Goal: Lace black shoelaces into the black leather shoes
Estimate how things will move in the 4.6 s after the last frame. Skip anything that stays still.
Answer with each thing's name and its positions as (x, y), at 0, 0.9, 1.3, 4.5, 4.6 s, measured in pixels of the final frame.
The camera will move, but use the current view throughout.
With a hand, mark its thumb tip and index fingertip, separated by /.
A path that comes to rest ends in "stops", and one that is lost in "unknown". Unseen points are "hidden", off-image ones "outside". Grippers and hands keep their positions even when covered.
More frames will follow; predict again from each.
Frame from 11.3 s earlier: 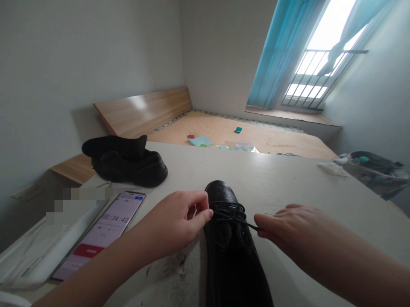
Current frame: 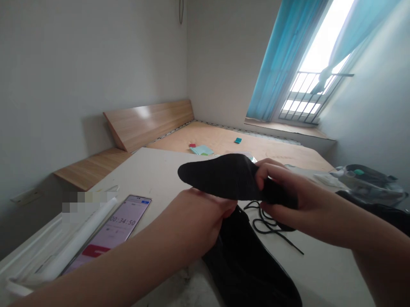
black leather shoe: (243, 260) (221, 239) (229, 240) (237, 265) (237, 265)
black insole: (236, 178) (237, 214) (236, 188) hidden hidden
left hand: (216, 213)/(226, 221) (208, 238)/(220, 219) (205, 245)/(218, 210) (202, 252)/(223, 213) (201, 252)/(225, 214)
right hand: (263, 206)/(260, 196) (251, 233)/(230, 204) (254, 211)/(248, 212) (185, 241)/(185, 224) (184, 240)/(186, 225)

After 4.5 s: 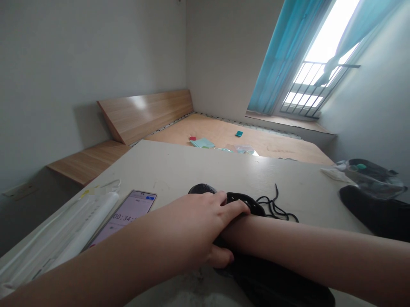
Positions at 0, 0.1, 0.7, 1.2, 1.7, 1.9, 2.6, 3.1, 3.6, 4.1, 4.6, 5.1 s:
black leather shoe: (259, 269) (259, 269) (246, 243) (258, 257) (269, 246) (264, 239) (275, 270) (246, 252) (246, 252) (246, 252) (257, 255) (253, 256)
black shoelace: (275, 208) (275, 208) (275, 208) (275, 208) (273, 211) (273, 216) (283, 240) (232, 145) (222, 145) (256, 196) (253, 202) (226, 190)
left hand: (226, 258)/(245, 213) (225, 258)/(248, 214) (227, 256)/(245, 211) (242, 242)/(248, 221) (259, 271)/(252, 262) (261, 282)/(253, 280) (282, 247)/(261, 242) unknown

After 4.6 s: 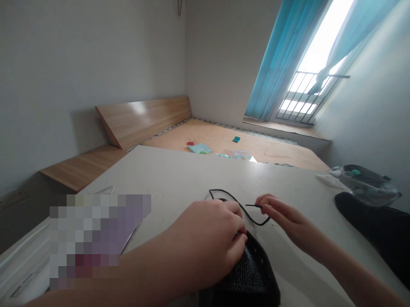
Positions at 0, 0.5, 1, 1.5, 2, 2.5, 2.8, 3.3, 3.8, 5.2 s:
black leather shoe: (243, 269) (241, 270) (242, 270) (243, 269) (246, 270) (223, 261) stops
black shoelace: (245, 211) (218, 198) (216, 198) (216, 198) (213, 197) (264, 241) (252, 247) (203, 199) (230, 200) (213, 205)
left hand: (245, 236)/(245, 245) (244, 244)/(247, 238) (243, 244)/(246, 241) (245, 244)/(248, 246) (246, 238)/(244, 246) (264, 221)/(267, 219) (234, 187)/(246, 163) (202, 153)/(217, 148) (222, 198)/(208, 220) (200, 201)/(192, 216)
right hand: (260, 206)/(261, 215) (250, 231)/(255, 245) (252, 239)/(264, 251) (247, 236)/(260, 249) (249, 236)/(253, 246) (293, 216)/(296, 246) (252, 229)/(243, 220) (201, 213)/(209, 222) (214, 199)/(220, 197) (206, 206)/(213, 218)

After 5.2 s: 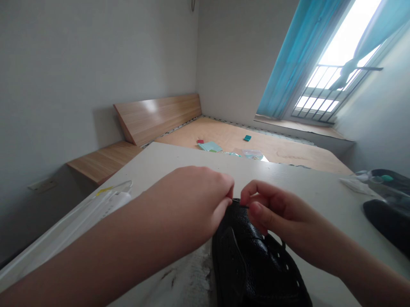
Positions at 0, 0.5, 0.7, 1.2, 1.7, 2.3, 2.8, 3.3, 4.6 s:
black leather shoe: (254, 264) (245, 263) (243, 262) (242, 262) (243, 263) stops
black shoelace: (240, 204) (200, 275) hidden hidden hidden hidden hidden hidden hidden
left hand: (227, 199)/(218, 214) (213, 225)/(209, 244) (223, 232)/(216, 248) (223, 238)/(218, 252) (224, 234)/(221, 249) (224, 240)/(223, 250) (231, 240)/(229, 247) (232, 242)/(231, 250) (228, 237)/(223, 247)
right hand: (237, 205)/(241, 217) (257, 262)/(243, 246) (255, 261)/(250, 249) (253, 261)/(249, 250) (251, 259)/(244, 245) (251, 258)/(247, 248) (253, 261)/(247, 249) (252, 260)/(246, 248) (257, 260)/(244, 243)

